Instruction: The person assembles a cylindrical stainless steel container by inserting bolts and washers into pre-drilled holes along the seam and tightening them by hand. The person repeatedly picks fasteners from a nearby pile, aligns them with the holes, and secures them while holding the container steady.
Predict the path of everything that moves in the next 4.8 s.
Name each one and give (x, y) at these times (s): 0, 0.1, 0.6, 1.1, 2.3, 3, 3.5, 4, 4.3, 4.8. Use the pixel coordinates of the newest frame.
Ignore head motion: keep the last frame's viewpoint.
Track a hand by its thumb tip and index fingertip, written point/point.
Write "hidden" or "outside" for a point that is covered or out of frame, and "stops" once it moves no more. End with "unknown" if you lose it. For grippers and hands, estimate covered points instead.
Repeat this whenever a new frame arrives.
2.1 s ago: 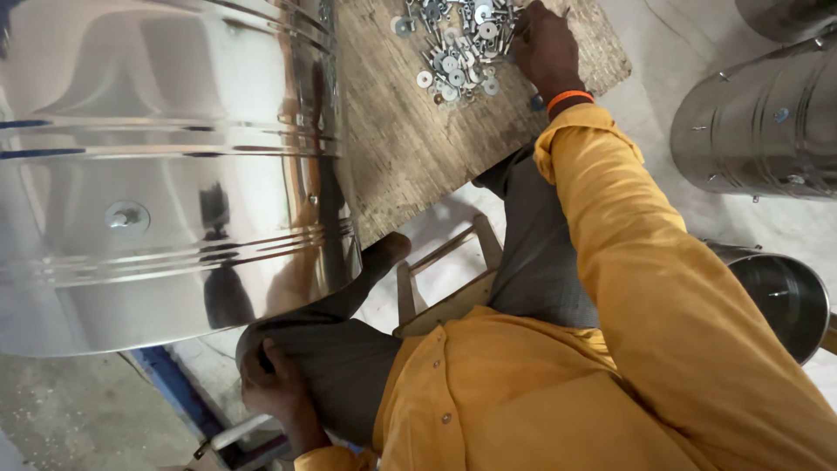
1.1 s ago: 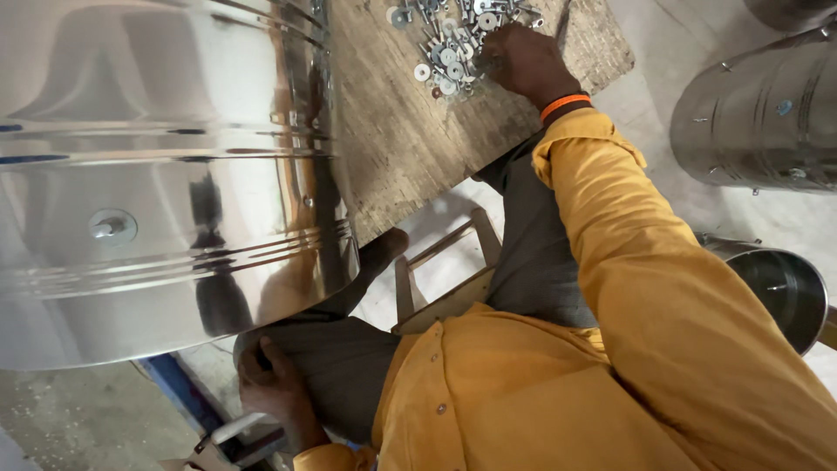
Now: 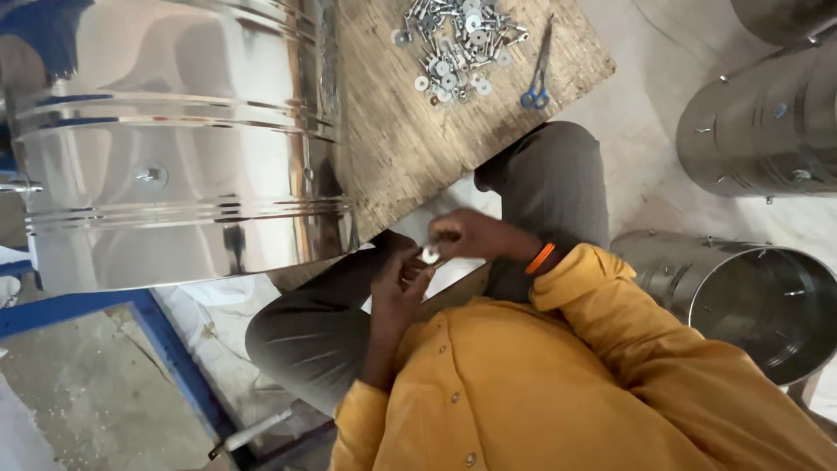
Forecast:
steel bolt: (439, 241) (442, 240) (444, 208) (421, 210) (453, 172) (536, 101) (537, 97) (532, 96) (527, 100) (527, 102)
flat metal washer: (430, 254) (433, 252) (406, 229) (407, 211) (452, 172) (536, 105) (537, 100) (532, 98) (528, 102) (528, 104)
left hand: (428, 271)/(419, 257) (432, 263)/(428, 262) (402, 237)/(407, 243) (405, 216)/(404, 224) (418, 192)/(418, 181) (439, 138)/(438, 125) (424, 121)/(425, 103) (433, 136)/(438, 97) (454, 123)/(452, 87) (427, 111)/(428, 90)
right hand: (436, 249)/(438, 243) (437, 254)/(440, 250) (441, 217)/(426, 195) (433, 215)/(427, 207) (464, 172)/(460, 166) (543, 108)/(541, 103) (544, 104)/(542, 101) (540, 101)/(538, 104) (535, 105)/(532, 104) (534, 108)/(534, 103)

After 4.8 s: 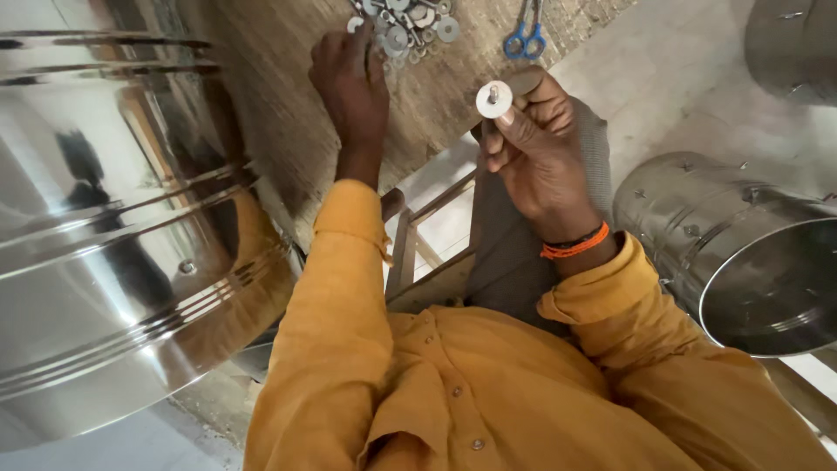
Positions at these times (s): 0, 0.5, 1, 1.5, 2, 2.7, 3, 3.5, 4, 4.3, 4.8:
steel bolt: (493, 96) (473, 96) (392, 170) (179, 231) (165, 256) (170, 276) (171, 281) (169, 279) (142, 314) (155, 294) (162, 286)
flat metal washer: (493, 99) (473, 100) (387, 168) (188, 229) (148, 261) (163, 281) (166, 288) (162, 285) (133, 318) (147, 297) (154, 291)
small steel screw: hidden (385, 79) (371, 287) (274, 304) hidden hidden hidden hidden hidden hidden hidden
left hand: (374, 53)/(371, 21) (398, 68)/(389, 63) (365, 293)/(364, 276) (260, 317)/(258, 303) (227, 275)/(224, 277) (209, 209)/(195, 189) (198, 223)/(195, 207) (186, 247)/(175, 222) (234, 188)/(228, 168) (214, 207)/(206, 188) (197, 234)/(189, 213)
right hand: (502, 107)/(503, 97) (485, 107)/(487, 100) (402, 167)/(398, 155) (198, 229)/(187, 218) (179, 254)/(160, 248) (176, 271)/(157, 266) (181, 276)/(162, 268) (185, 286)/(176, 265) (182, 312)/(124, 306) (176, 306)/(160, 282) (179, 292)/(177, 273)

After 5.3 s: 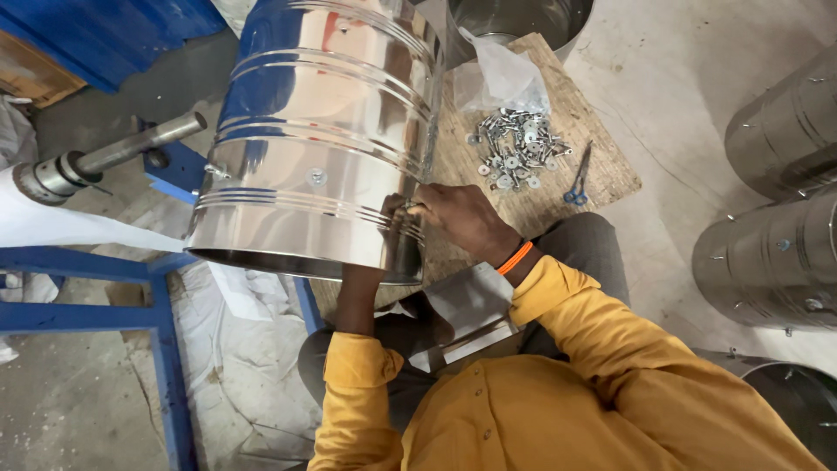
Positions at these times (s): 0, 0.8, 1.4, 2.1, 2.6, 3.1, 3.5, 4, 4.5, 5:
steel bolt: (408, 207) (409, 213) (407, 213) (407, 212) (403, 218) stops
left hand: (397, 216)/(400, 200) (396, 215)/(396, 201) (398, 215)/(397, 202) (402, 215)/(399, 205) (403, 214)/(398, 205) (400, 212)/(397, 205) (405, 222)/(416, 207) (388, 202)/(405, 201) (387, 212)/(402, 205) (381, 206)/(393, 195)
right hand: (417, 213)/(419, 197) (431, 209)/(420, 195) (428, 211)/(419, 199) (424, 214)/(422, 202) (419, 219)/(421, 208) (414, 212)/(430, 214) (417, 229)/(426, 213) (413, 229)/(418, 207) (414, 233)/(416, 209) (411, 223)/(418, 212)

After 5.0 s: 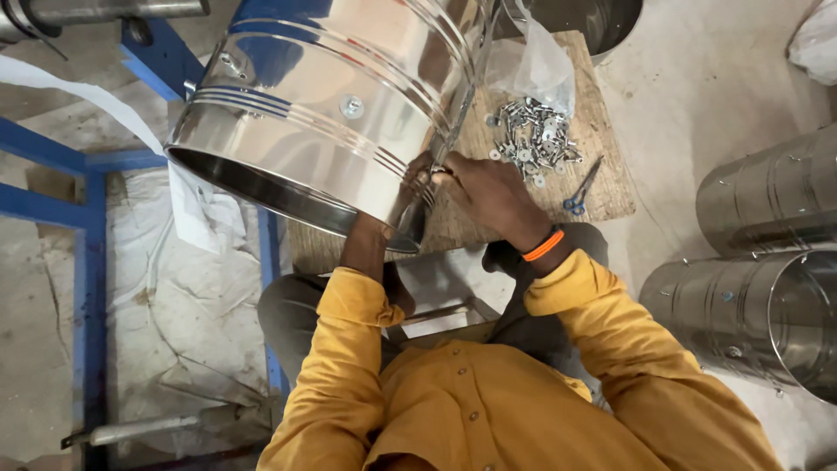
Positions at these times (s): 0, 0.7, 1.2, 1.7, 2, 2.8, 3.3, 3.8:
stainless steel drum: (340, 98) (340, 98) (340, 98) (340, 98) (340, 98) (358, 75) (336, 80) (320, 82)
left hand: (405, 154)/(419, 146) (415, 172)/(424, 167) (417, 171)/(430, 166) (400, 183)/(404, 174) (419, 253)/(412, 236) (420, 196)/(416, 180) (385, 184)/(375, 173) (416, 224)/(407, 214)
right hand: (441, 176)/(449, 168) (447, 191)/(450, 168) (460, 177)/(455, 163) (462, 174)/(457, 169) (514, 213)/(506, 212) (494, 235)/(493, 237) stops

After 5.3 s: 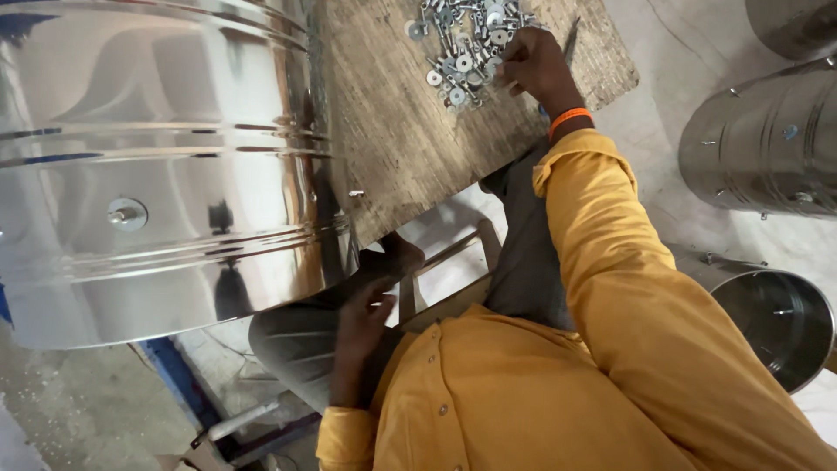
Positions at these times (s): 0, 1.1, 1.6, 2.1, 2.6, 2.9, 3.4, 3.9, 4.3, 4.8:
flat metal washer: (501, 73) (442, 249) (447, 261) (447, 263) (445, 269) hidden hidden hidden hidden (413, 292)
left hand: (393, 298)/(387, 279) (442, 248)/(442, 245) (446, 262)/(449, 255) (446, 262)/(447, 257) (437, 271)/(445, 260) (436, 261)/(444, 262) (438, 269)/(443, 270) (436, 264)/(446, 268) (429, 260)/(442, 261) (404, 268)/(417, 269)
right hand: (501, 66)/(508, 61) (483, 110)/(480, 104) (486, 77)/(489, 52) (493, 60)/(491, 42) (512, 50)/(509, 47) (514, 38)/(517, 32) unknown

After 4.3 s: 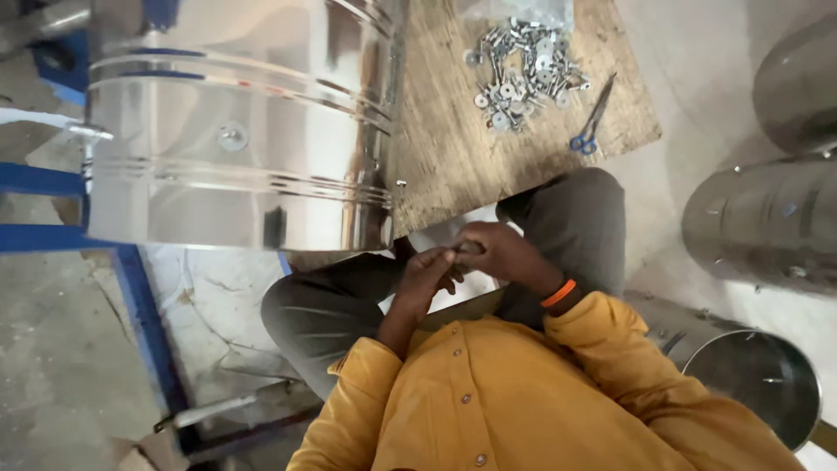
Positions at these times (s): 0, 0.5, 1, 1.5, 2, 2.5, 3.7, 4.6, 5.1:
flat metal washer: hidden (426, 284) (428, 277) (435, 247) (444, 213) (396, 154) (381, 176) (484, 147) (484, 147)
steel bolt: (460, 247) (471, 260) (445, 279) (441, 247) (437, 213) (388, 156) (391, 176) (490, 148) (490, 148)
blue-handled scissors: (592, 120) (592, 120) (592, 120) (592, 120) (592, 120) (592, 120) (592, 120) (592, 120) (606, 109)
left hand: (450, 253)/(461, 258) (424, 258)/(435, 262) (416, 253)/(438, 251) (460, 259)/(469, 248) (429, 310)/(439, 291) (362, 281)/(362, 276) (358, 285)/(362, 281) (314, 273)/(343, 277) (342, 213)/(335, 204)
right hand: (456, 255)/(459, 247) (474, 261)/(467, 254) (456, 280)/(449, 271) (463, 270)/(461, 268) (456, 214)/(452, 209) (400, 157)/(402, 152) (394, 195)/(386, 164) (572, 108)/(585, 97) (598, 123)/(606, 123)

